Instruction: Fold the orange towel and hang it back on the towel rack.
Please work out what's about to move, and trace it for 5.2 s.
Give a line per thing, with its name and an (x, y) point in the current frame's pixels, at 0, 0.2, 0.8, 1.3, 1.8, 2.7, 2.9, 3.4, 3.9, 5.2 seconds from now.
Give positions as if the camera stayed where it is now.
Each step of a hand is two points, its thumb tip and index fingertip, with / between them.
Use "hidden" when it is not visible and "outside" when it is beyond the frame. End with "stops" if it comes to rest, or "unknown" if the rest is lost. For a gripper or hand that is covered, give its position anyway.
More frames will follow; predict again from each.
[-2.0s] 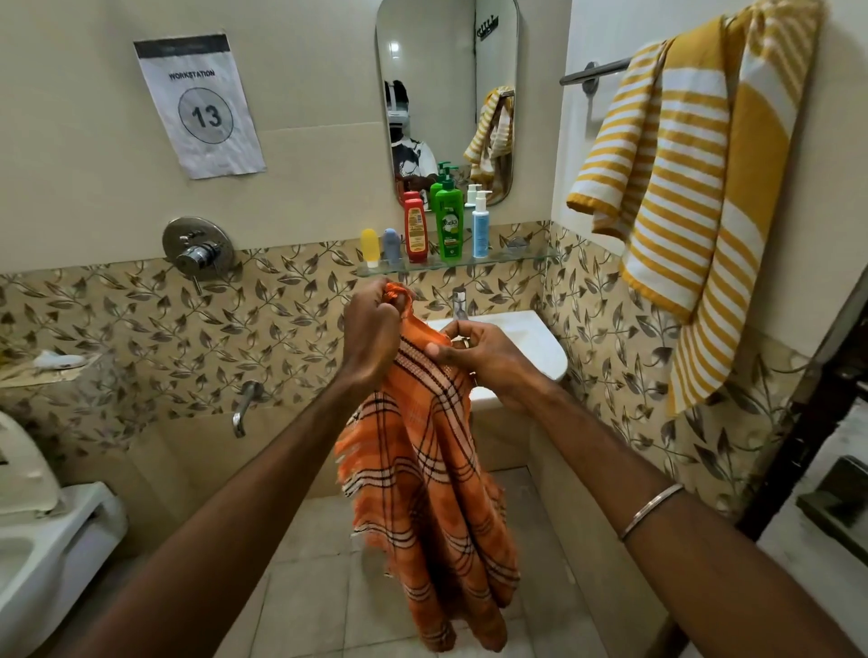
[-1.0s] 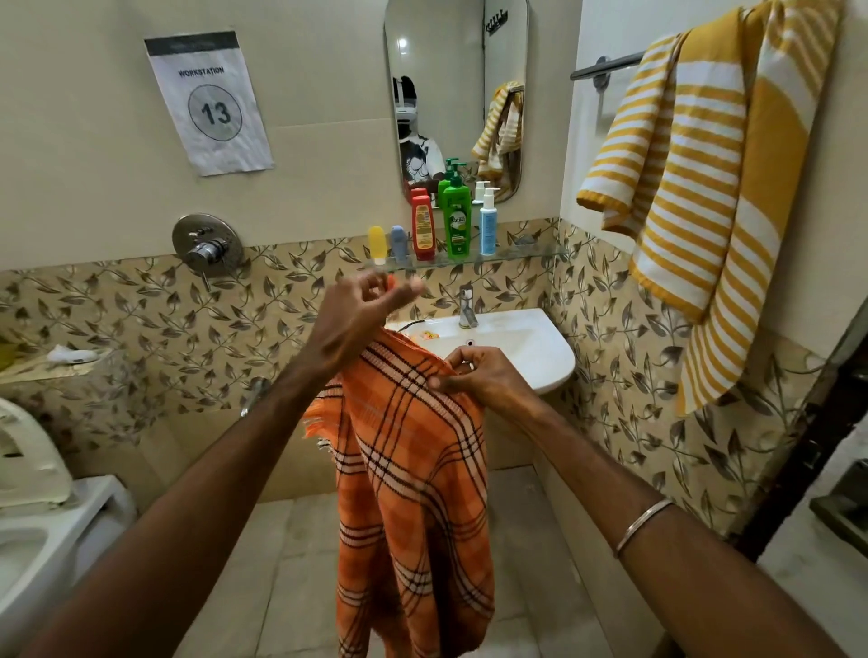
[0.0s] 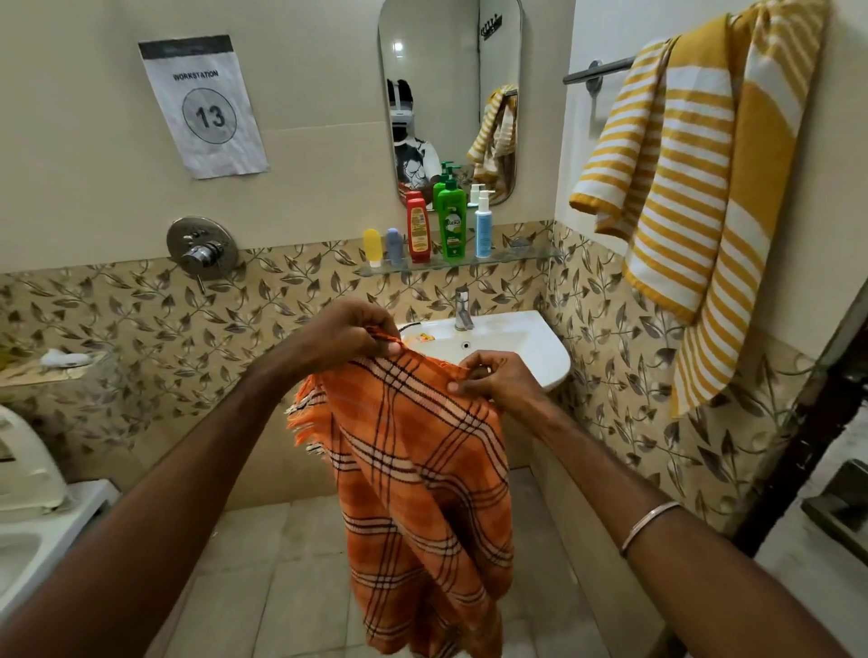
orange plaid towel: (420, 491) (418, 489) (410, 478) (439, 488) (439, 495) (426, 501) (438, 511) (442, 502) (422, 478) (439, 488)
left hand: (392, 344)/(399, 344) (386, 321)/(393, 321) (356, 314)/(363, 319) (471, 402)/(453, 358) (429, 348)/(438, 345) (427, 402)/(429, 350) (451, 402)/(449, 368) (413, 359)/(421, 355) (384, 351)/(389, 346) (392, 355)/(396, 347)
right hand: (450, 390)/(456, 375) (438, 383)/(440, 378) (453, 410)/(459, 398) (443, 375)/(447, 368) (455, 397)/(459, 382) (441, 386)/(448, 375) (444, 381)/(447, 370) (479, 413)/(479, 391) (505, 403)/(508, 389) (563, 397)/(561, 394)

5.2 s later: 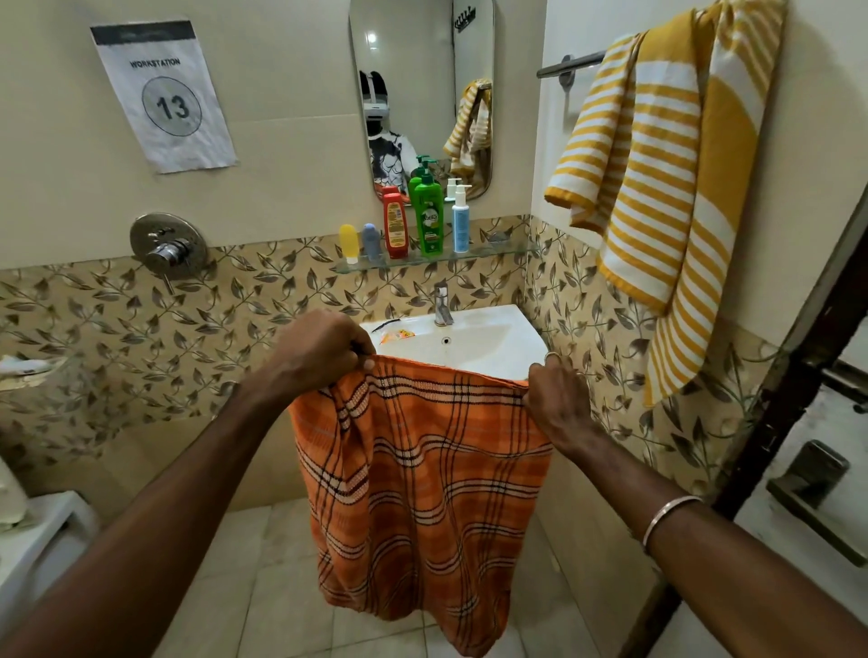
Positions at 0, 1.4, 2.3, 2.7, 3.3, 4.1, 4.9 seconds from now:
orange plaid towel: (420, 486) (437, 501) (435, 477) (453, 499) (438, 488) (405, 484) (437, 436)
left hand: (369, 353)/(374, 344) (355, 332)/(341, 346) (412, 339)/(414, 327) (416, 324)/(426, 329) (411, 328)/(423, 324) (365, 301)/(376, 288) (332, 336)/(339, 319)
right hand: (542, 390)/(540, 387) (521, 384)/(506, 378) (441, 350)/(440, 348) (430, 335)/(428, 335) (443, 349)/(444, 350) (454, 421)/(451, 413) (517, 360)/(512, 348)

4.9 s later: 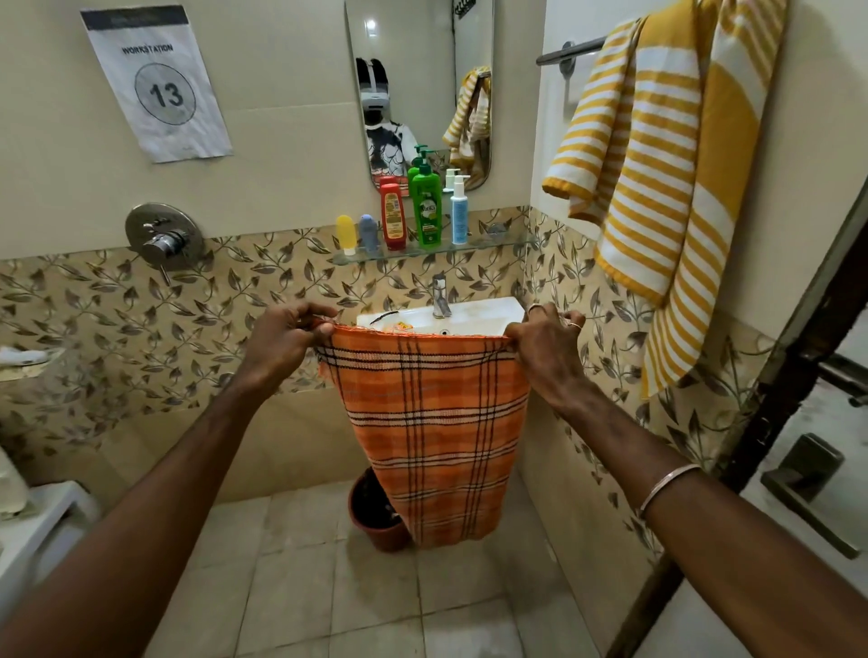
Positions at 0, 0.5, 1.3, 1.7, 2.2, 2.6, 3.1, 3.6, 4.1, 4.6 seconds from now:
orange plaid towel: (431, 427) (439, 446) (471, 431) (467, 429) (435, 432) (435, 420) (432, 452) (454, 465) (440, 474) (440, 472)
left hand: (325, 327)/(333, 310) (334, 337)/(342, 334) (338, 330)/(346, 330) (332, 329)/(340, 331) (315, 314)/(318, 310) (312, 308)/(314, 303) (347, 312)/(361, 315) (399, 338)/(409, 345) (415, 355)/(425, 362) (420, 357)/(428, 366)
right hand: (512, 352)/(507, 340) (535, 337)/(527, 331) (519, 299)/(524, 305) (518, 289)/(521, 293) (516, 307)/(529, 296) (523, 300)/(526, 287) (554, 308)/(547, 310) (496, 300)/(543, 305) (502, 336)/(536, 312) (494, 353)/(511, 307)

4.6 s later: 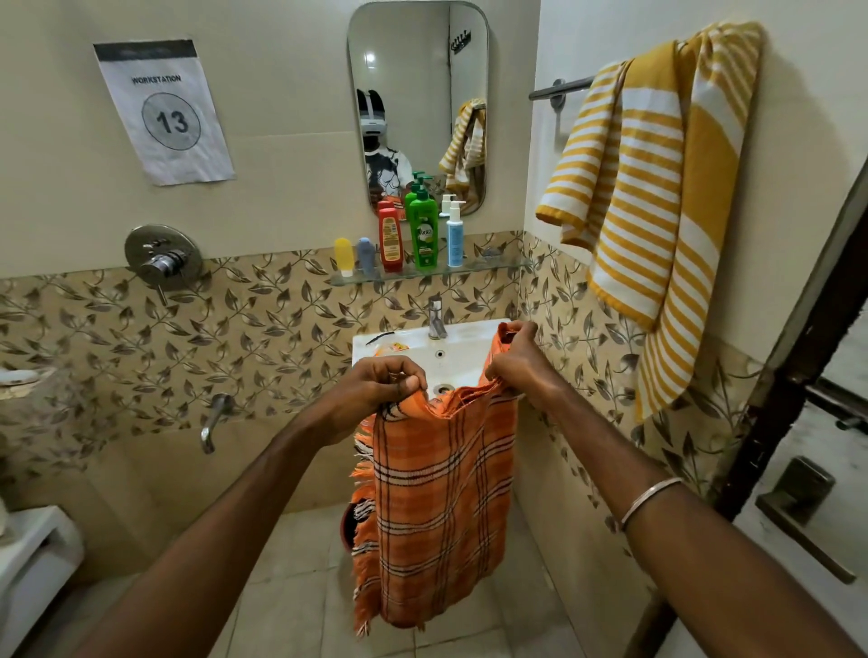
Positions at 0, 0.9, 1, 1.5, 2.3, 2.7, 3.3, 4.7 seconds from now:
orange plaid towel: (437, 495) (444, 497) (443, 498) (432, 466) (412, 481) (413, 472) (421, 475) (415, 454)
left hand: (418, 379)/(426, 388) (406, 346)/(414, 354) (399, 347)/(407, 350) (401, 339)/(403, 346) (388, 338)/(381, 327) (386, 334)/(373, 320) (395, 333)/(375, 315) (397, 372)/(405, 353)
right hand: (491, 375)/(507, 330) (487, 395)/(439, 351) (492, 384)/(453, 349) (496, 365)/(463, 363) (484, 350)/(478, 366) (464, 338)/(470, 331) (438, 355)/(423, 344) (453, 373)/(442, 358)

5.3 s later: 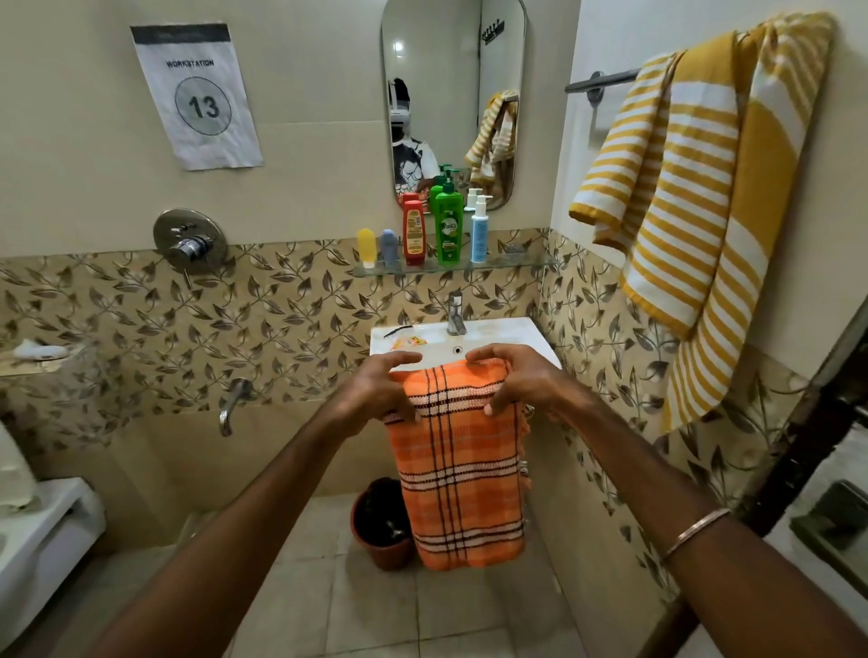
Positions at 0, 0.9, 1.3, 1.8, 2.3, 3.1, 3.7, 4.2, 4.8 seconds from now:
orange plaid towel: (458, 461) (448, 414) (441, 392) (455, 256) (504, 166) (561, 77) (599, 108) (600, 128) (592, 125)
left hand: (414, 414)/(421, 355) (414, 363)/(412, 334) (429, 336)/(425, 319) (446, 221)/(447, 214) (483, 133)/(485, 128) (553, 12)/(533, 24) (609, 49)/(611, 51) (599, 48)/(600, 72) (569, 102)/(587, 112)
right hand: (491, 412)/(465, 359) (481, 324)/(483, 308) (479, 304)/(510, 267) (464, 255)/(469, 221) (527, 146)/(569, 118) (588, 30)/(596, 2) (612, 48)/(606, 34) (567, 88)/(611, 84) (595, 54)/(619, 38)

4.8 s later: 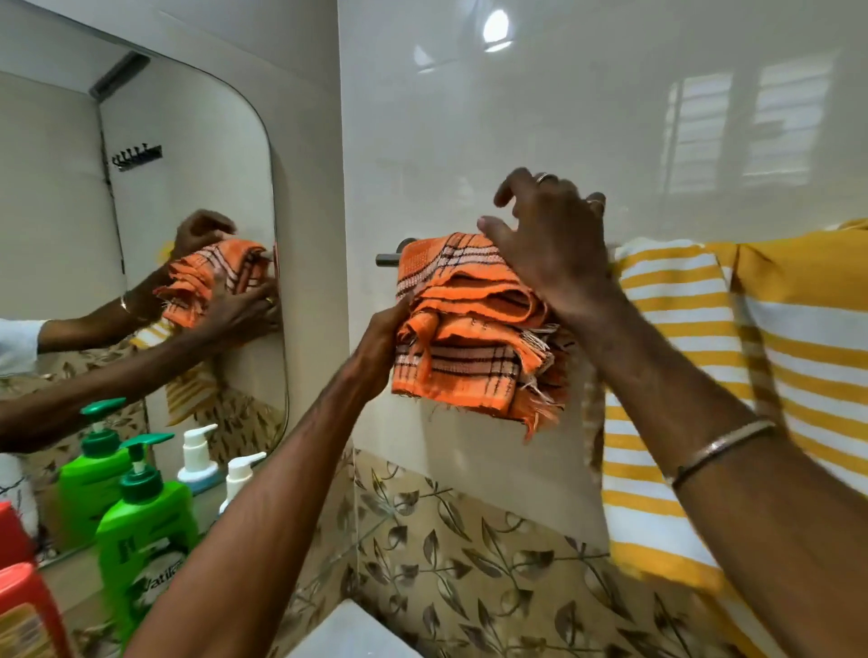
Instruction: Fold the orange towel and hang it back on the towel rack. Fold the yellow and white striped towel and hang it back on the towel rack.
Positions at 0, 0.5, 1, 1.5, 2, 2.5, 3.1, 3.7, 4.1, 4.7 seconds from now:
orange plaid towel: (472, 326) (477, 322) (477, 317) (473, 318) (501, 325) stops
yellow and white striped towel: (773, 380) (773, 380) (773, 380) (773, 380) (773, 380) outside hidden hidden hidden hidden
left hand: (419, 287)/(445, 302) (420, 305)/(430, 322) (422, 307)/(434, 321) (395, 310)/(381, 280) (684, 412)/(633, 385) (738, 513)/(709, 501) outside unknown
right hand: (477, 220)/(503, 203) (476, 312)/(534, 294) (492, 335)/(519, 311) (503, 359)/(571, 285) (711, 354)/(721, 299) outside/(760, 514) unknown

